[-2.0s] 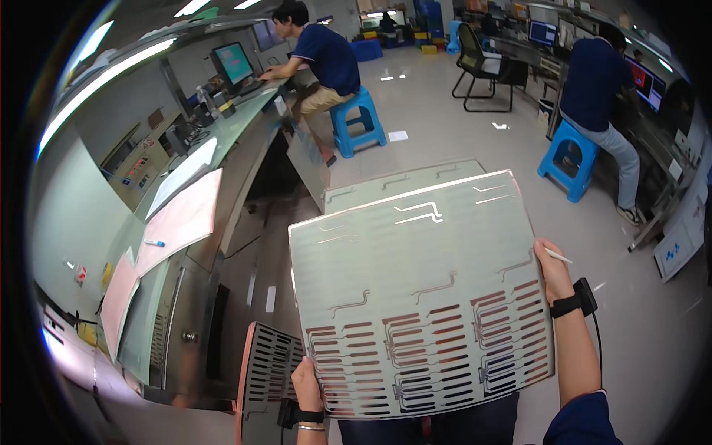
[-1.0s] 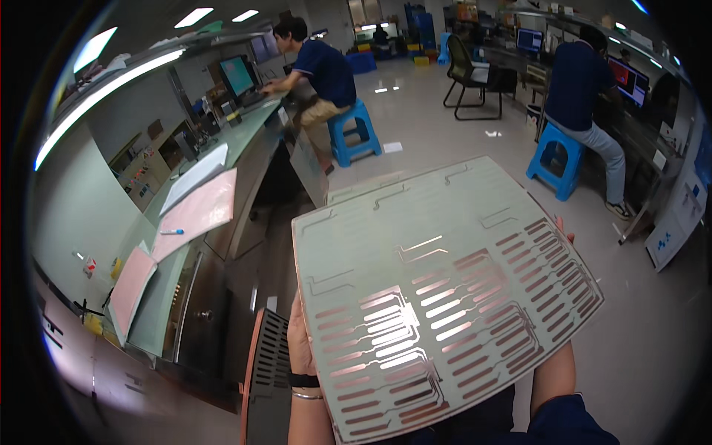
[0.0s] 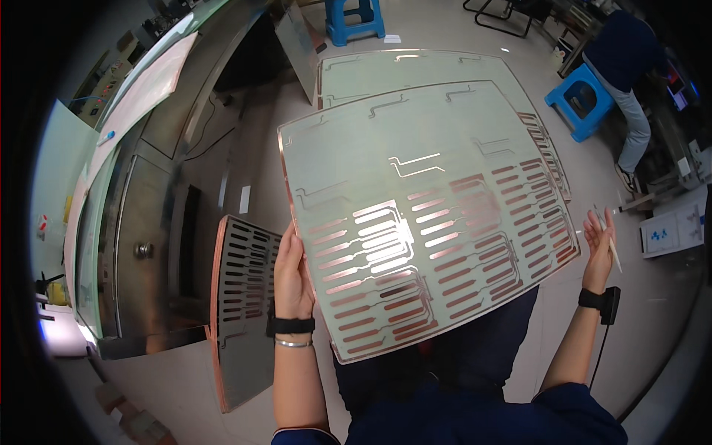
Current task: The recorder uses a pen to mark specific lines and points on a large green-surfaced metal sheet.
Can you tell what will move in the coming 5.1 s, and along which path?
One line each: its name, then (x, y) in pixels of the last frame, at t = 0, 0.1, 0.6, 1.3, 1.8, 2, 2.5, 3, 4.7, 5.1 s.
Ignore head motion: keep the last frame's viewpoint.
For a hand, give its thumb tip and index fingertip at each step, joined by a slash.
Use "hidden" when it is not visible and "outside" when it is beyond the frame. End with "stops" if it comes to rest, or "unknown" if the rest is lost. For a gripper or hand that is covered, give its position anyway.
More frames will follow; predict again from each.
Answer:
large green sheet with copper traces: (421, 187) (420, 184) (422, 185) (421, 185) (422, 184) (422, 183) (423, 177) (429, 178) (433, 178) (436, 175)
white pen tool: (613, 251) (588, 258) (487, 321) (480, 324) (476, 325) (472, 325) (474, 321) (475, 317) (502, 310) (506, 310)
left hand: (298, 237)/(304, 217) (299, 267)/(310, 245) (359, 344)/(370, 321) (360, 344)/(372, 322) (361, 344)/(373, 322) (361, 344)/(376, 322) (369, 338)/(378, 319) (373, 338)/(377, 334) (405, 351)/(406, 310) (445, 325)/(464, 305)
right hand: (605, 226)/(598, 211) (580, 246)/(570, 229) (467, 318)/(459, 306) (465, 320)/(456, 306) (461, 315)/(453, 305) (459, 316)/(452, 305) (458, 312)/(452, 302) (456, 308)/(453, 295) (485, 299)/(493, 283) (487, 302)/(496, 281)

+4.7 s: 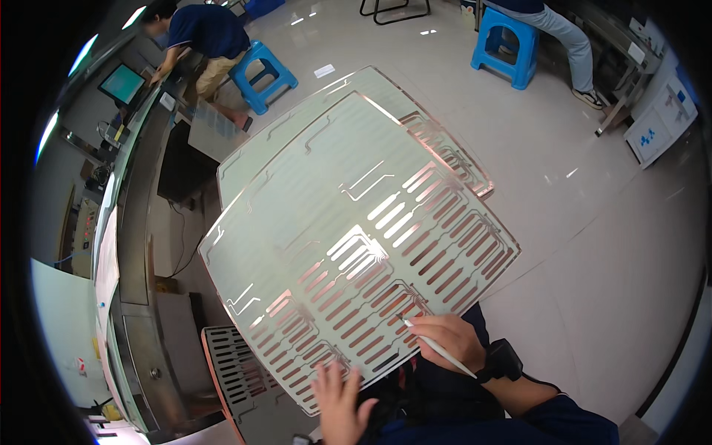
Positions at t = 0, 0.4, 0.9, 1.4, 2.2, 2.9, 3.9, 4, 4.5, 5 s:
large green sheet with copper traces: (339, 236) (340, 233) (341, 226) (338, 239) (343, 276) hidden (342, 278) (341, 279) (360, 277) (357, 300)
white pen tool: (439, 348) (441, 348) (521, 239) (522, 262) (518, 266) (472, 256) (483, 249) (488, 245) (468, 263) (387, 283)
left hand: (371, 399)/(352, 368) (404, 366)/(414, 344) (408, 359)/(419, 339) (382, 373)/(383, 351) (355, 356)/(354, 329) unknown
right hand: (422, 340)/(415, 327) (419, 346)/(415, 326) (511, 219)/(505, 205) (514, 244)/(505, 234) (503, 243)/(498, 224) (461, 247)/(457, 230) (473, 240)/(467, 223) (476, 236)/(471, 219) (450, 253)/(439, 236) (374, 276)/(360, 266)

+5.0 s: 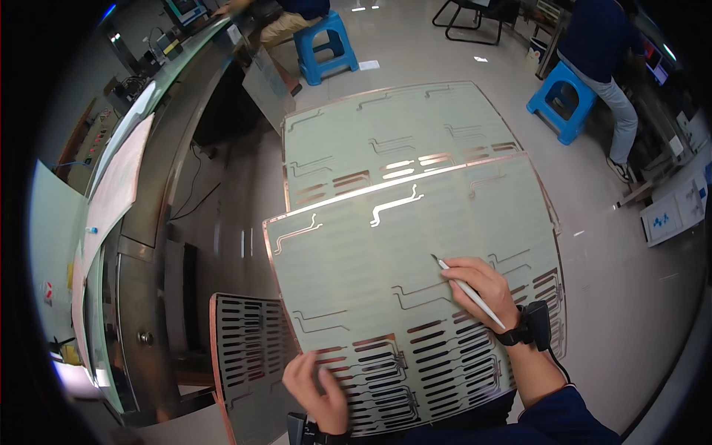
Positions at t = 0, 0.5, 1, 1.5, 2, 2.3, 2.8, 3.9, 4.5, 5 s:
large green sheet with copper traces: (421, 303) (418, 291) (420, 283) (420, 280) (422, 279) (421, 277) (422, 278) stops
white pen tool: (469, 293) (470, 291) (472, 251) (469, 246) (471, 236) (472, 234) (473, 232) (478, 230) (484, 231) (482, 224)
left hand: (326, 369)/(318, 353) (434, 303)/(443, 281) (436, 266)/(445, 243) (435, 260)/(445, 239) (432, 241)/(445, 222) stops
right hand: (455, 283)/(449, 270) (454, 285)/(448, 270) (455, 241)/(451, 227) (454, 234)/(449, 220) (455, 223)/(452, 209) (456, 221)/(451, 209) (456, 220)/(452, 207) (460, 220)/(456, 204) (469, 220)/(466, 203) (469, 213)/(467, 198)

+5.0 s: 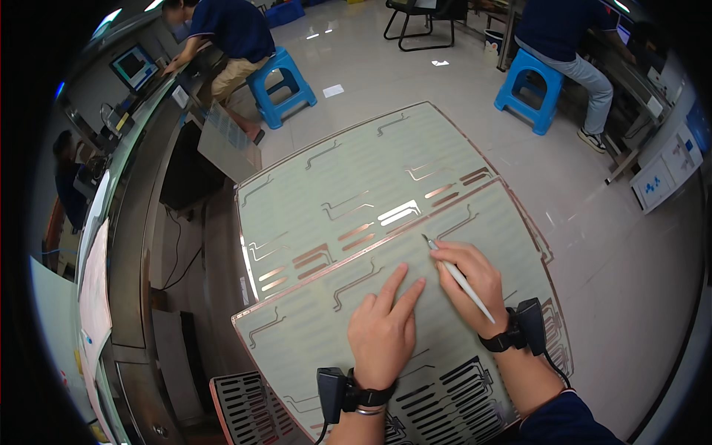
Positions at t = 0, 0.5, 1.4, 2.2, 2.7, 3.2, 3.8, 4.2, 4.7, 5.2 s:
large green sheet with copper traces: (407, 345) (409, 346) hidden (408, 347) (409, 347) (410, 348) (401, 359) stops
white pen tool: (459, 279) (467, 282) (473, 285) (476, 292) (488, 300) (486, 293) (417, 318) (422, 315) (430, 312) (403, 335)
right hand: (443, 268)/(438, 254) (451, 269)/(446, 254) (457, 274)/(451, 260) (459, 280)/(454, 269) (470, 285)/(467, 272) (472, 282)/(470, 268) (400, 313)/(387, 300) (402, 306)/(389, 295) (404, 310)/(394, 300) (385, 329)/(370, 320)

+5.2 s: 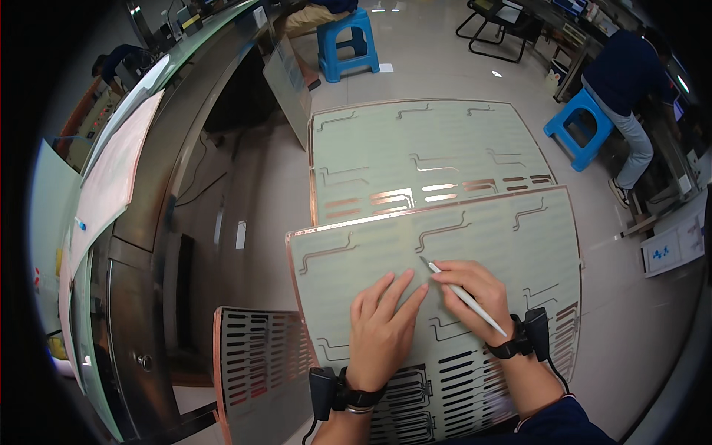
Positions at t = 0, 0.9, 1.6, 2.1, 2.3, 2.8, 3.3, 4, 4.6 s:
white pen tool: (465, 296) (444, 286) (445, 314) (379, 341) (379, 333) (380, 299) (386, 292) (376, 304) (376, 305)
left hand: (409, 310)/(423, 286) (411, 312)/(420, 290) (311, 328)/(296, 296) (335, 351)/(339, 349) stops
right hand: (445, 288)/(438, 274) (423, 279)/(415, 268) (425, 304)/(413, 295) (364, 335)/(344, 329) (362, 321)/(345, 309) (361, 291)/(346, 277) (368, 282)/(354, 268) (359, 299)/(342, 289) (357, 300)/(342, 289)

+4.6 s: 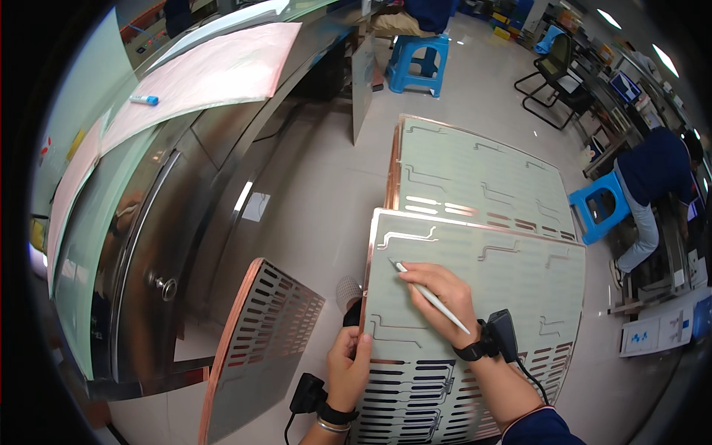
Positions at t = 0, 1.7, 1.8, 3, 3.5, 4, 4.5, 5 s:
large green sheet with copper traces: (478, 332) (461, 331) (463, 331) (467, 334) (470, 333) (470, 333) (466, 333) (463, 333)
white pen tool: (431, 296) (542, 281) (557, 285) (476, 345) (471, 333) (468, 320) (505, 325) (497, 333)
left hand: (367, 336)/(371, 334) (346, 330)/(350, 332) (347, 329)/(351, 331) (355, 387)/(353, 397) (357, 387)/(355, 396) (357, 388)/(355, 397) (352, 388)/(350, 398) (349, 387)/(348, 397)
right hand: (412, 288)/(404, 273) (532, 271)/(538, 251) (555, 275)/(563, 258) (459, 339)/(458, 326) (455, 326)/(453, 312) (452, 312)/(449, 298) (486, 317)/(489, 303) (480, 323)/(485, 315)

